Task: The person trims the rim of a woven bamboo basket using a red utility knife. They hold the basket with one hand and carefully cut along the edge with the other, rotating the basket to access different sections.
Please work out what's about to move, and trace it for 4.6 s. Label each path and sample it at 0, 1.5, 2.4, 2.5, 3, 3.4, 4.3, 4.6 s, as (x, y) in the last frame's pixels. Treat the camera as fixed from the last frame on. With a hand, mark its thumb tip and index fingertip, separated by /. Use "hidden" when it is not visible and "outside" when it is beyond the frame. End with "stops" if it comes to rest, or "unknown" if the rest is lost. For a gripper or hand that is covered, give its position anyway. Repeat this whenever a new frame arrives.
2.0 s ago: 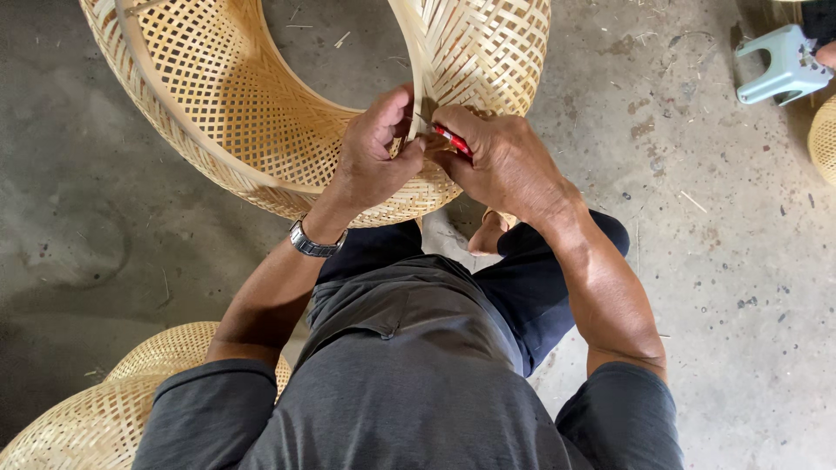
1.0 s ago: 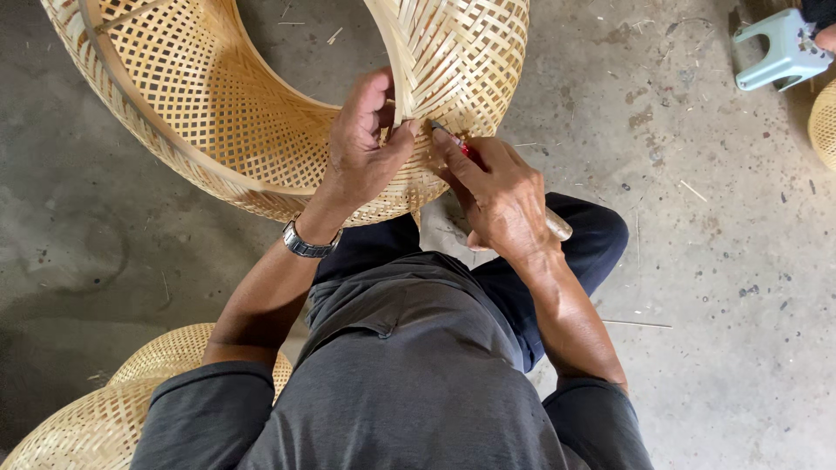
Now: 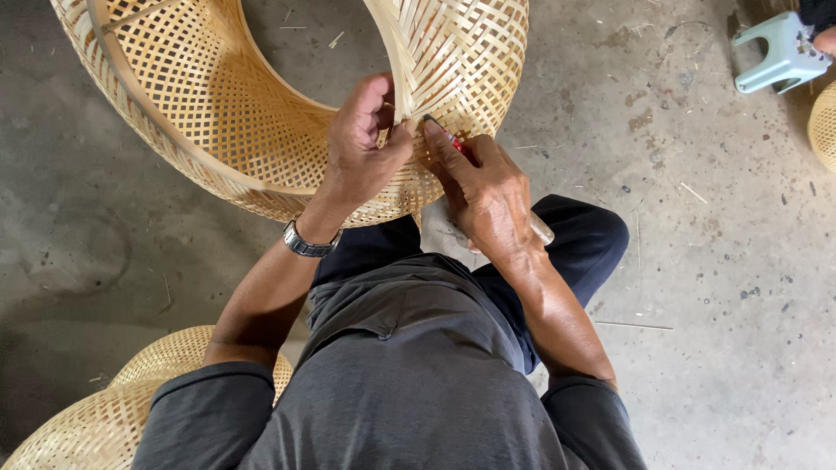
red utility knife with wooden handle: (465, 151) (454, 178) (442, 176) (442, 176) (440, 177) (432, 175) (459, 160) (461, 161)
left hand: (413, 119)/(407, 85) (414, 122)/(404, 87) (417, 131)/(409, 90) (415, 132)/(408, 90) (411, 133)/(409, 90) (419, 138)/(409, 92) stops
right hand: (435, 167)/(427, 122) (438, 181)/(436, 123) (444, 175)/(416, 125) (445, 176)/(417, 126) (442, 175)/(418, 123) (430, 178)/(414, 125) (457, 163)/(443, 112) (455, 161)/(448, 117)

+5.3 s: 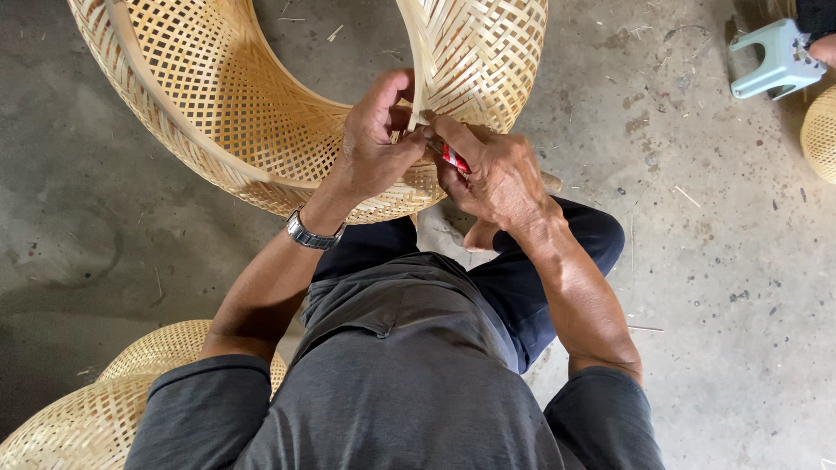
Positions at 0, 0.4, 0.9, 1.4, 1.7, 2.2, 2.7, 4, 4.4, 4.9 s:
ring-shaped woven bamboo basket: (304, 95) (302, 91) (299, 84) (298, 83) (295, 83) (298, 81) (290, 77) (284, 67) (296, 67) (302, 69)
red utility knife with wooden handle: (457, 161) (450, 160) (448, 158) (443, 170) (456, 188) (524, 146) (504, 158) (486, 219) (525, 160) (505, 168)
left hand: (431, 125)/(431, 81) (435, 130)/(431, 87) (433, 130)/(433, 83) (433, 128)/(431, 87) (423, 111)/(419, 74) (418, 103)/(410, 76) (406, 66)/(427, 60) (436, 105)/(434, 56) (426, 103)/(426, 57) (447, 116)/(439, 81)
right hand: (451, 166)/(433, 117) (444, 164)/(432, 122) (442, 166)/(433, 123) (434, 167)/(431, 121) (453, 170)/(456, 136) (490, 126)/(518, 92) (464, 143)/(497, 101) (504, 185)/(487, 178) (525, 167)/(526, 139) (495, 174)/(519, 136)

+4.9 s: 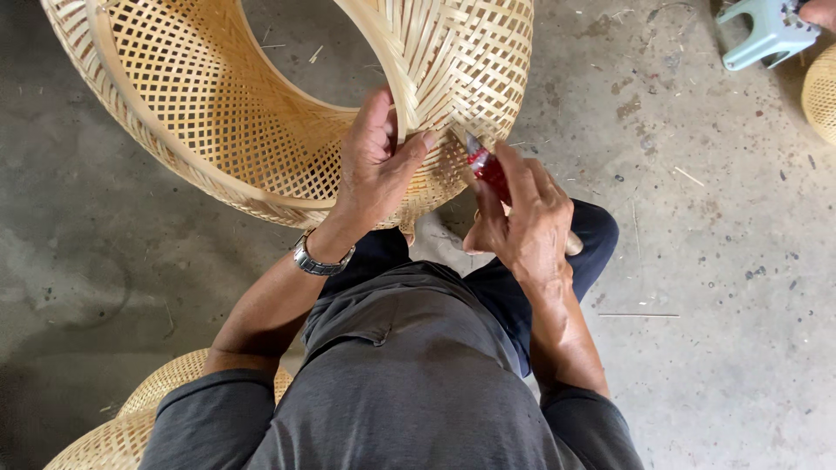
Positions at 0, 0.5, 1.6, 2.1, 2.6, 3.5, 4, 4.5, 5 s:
red utility knife with wooden handle: (494, 175) (481, 151) (472, 153) (460, 147) (451, 142) (458, 149) (456, 147) (455, 140) (443, 152)
left hand: (433, 129)/(422, 96) (439, 137)/(430, 96) (447, 134)/(440, 103) (441, 125)/(435, 96) (420, 124)/(428, 93) (415, 116)/(415, 92) (417, 118)/(417, 93) (419, 122)/(421, 98) (413, 127)/(417, 99)
right hand: (484, 182)/(505, 143) (472, 165)/(496, 123) (463, 165)/(475, 128) (450, 164)/(468, 125) (457, 164)/(464, 120) (450, 163)/(462, 124) (455, 162)/(459, 158) (455, 155)/(458, 142) (419, 166)/(433, 97)

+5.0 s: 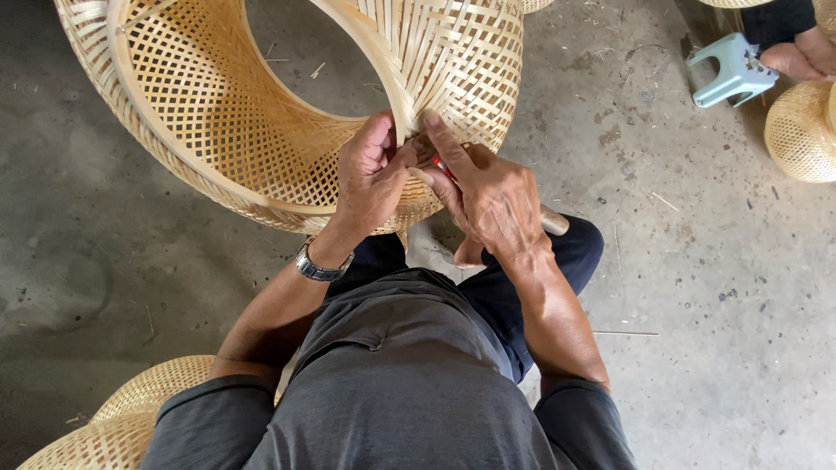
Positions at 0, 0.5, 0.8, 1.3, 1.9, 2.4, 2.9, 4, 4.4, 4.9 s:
ring-shaped woven bamboo basket: (287, 101) (290, 105) (310, 114) (320, 118) (315, 115) (317, 116) (319, 117) stops
red utility knife with wooden handle: (444, 167) (478, 169) (484, 142) (474, 149) (472, 158) (463, 162) (466, 144) (538, 148) (545, 179) (478, 189)
left hand: (415, 143)/(420, 117) (414, 138)/(417, 124) (421, 142)/(423, 126) (423, 143)/(425, 130) (419, 141)/(422, 125) (419, 145)/(424, 119) (421, 144)/(427, 124) (422, 140)/(421, 124) (427, 152)/(426, 118) (434, 155)/(431, 125)
right hand: (420, 180)/(437, 115) (456, 159)/(459, 126) (451, 155)/(448, 118) (457, 152)/(442, 125) (463, 161)/(444, 126) (472, 153)/(445, 122) (442, 157)/(440, 125) (487, 154)/(533, 83) (481, 165)/(522, 114) (465, 183)/(455, 139)

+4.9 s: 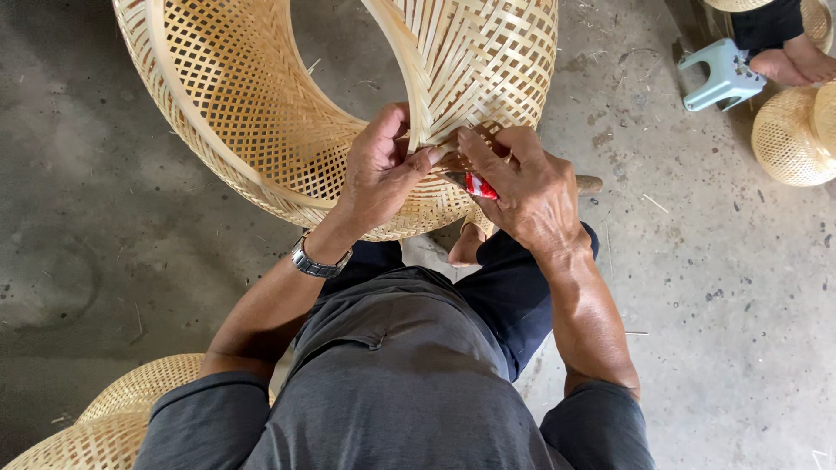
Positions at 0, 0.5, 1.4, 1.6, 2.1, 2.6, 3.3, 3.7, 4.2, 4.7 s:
ring-shaped woven bamboo basket: (329, 108) (331, 109) (333, 104) (339, 106) (318, 106) (319, 102) (324, 101) (312, 98) (301, 93) (292, 91)
red utility knife with wooden handle: (483, 185) (485, 167) (489, 179) (570, 149) (538, 161) (531, 164) (481, 213) (467, 216) (456, 216) (458, 215)
left hand: (439, 150)/(437, 119) (441, 149)/(440, 119) (439, 150)/(440, 122) (441, 154)/(445, 127) (441, 114)/(455, 67) (436, 137)/(437, 70) (433, 145)/(443, 83) (434, 142)/(437, 83) (438, 142)/(436, 85) (431, 147)/(431, 87)
right hand: (470, 179)/(462, 134) (452, 175)/(462, 136) (463, 171)/(480, 130) (510, 142)/(565, 86) (498, 153)/(533, 103) (499, 155)/(531, 112) (450, 217)/(461, 159) (434, 232)/(460, 148) (426, 230)/(459, 147) (428, 227)/(458, 146)

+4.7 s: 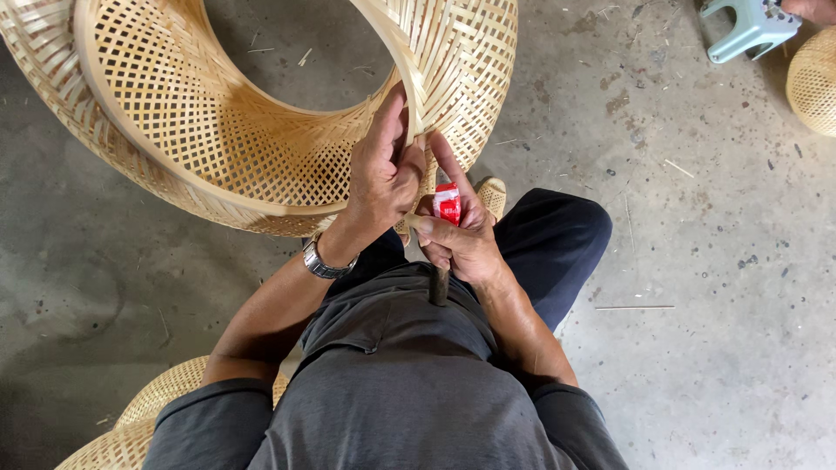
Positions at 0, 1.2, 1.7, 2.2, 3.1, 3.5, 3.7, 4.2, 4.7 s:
ring-shaped woven bamboo basket: (261, 101) (255, 97) (253, 99) (251, 102) (244, 101) (247, 100) (245, 100) (238, 101) (253, 102)
red utility knife with wooden handle: (447, 210) (447, 202) (449, 194) (452, 194) (452, 190) (458, 195) (443, 189) (431, 196) (449, 171)
left hand: (413, 142)/(403, 80) (406, 142)/(395, 79) (404, 133)/(398, 81) (400, 132)/(386, 76) (400, 133)/(390, 75) (403, 129)/(390, 76) (400, 129)/(390, 76) (397, 128)/(386, 76) (400, 134)/(396, 87)
right hand: (417, 226)/(441, 138) (415, 221)/(428, 136) (423, 206)/(419, 171) (418, 204)/(429, 135) (423, 206)/(437, 120) (421, 194)/(433, 137) (415, 190)/(427, 127) (403, 212)/(416, 131) (445, 166)/(424, 125)

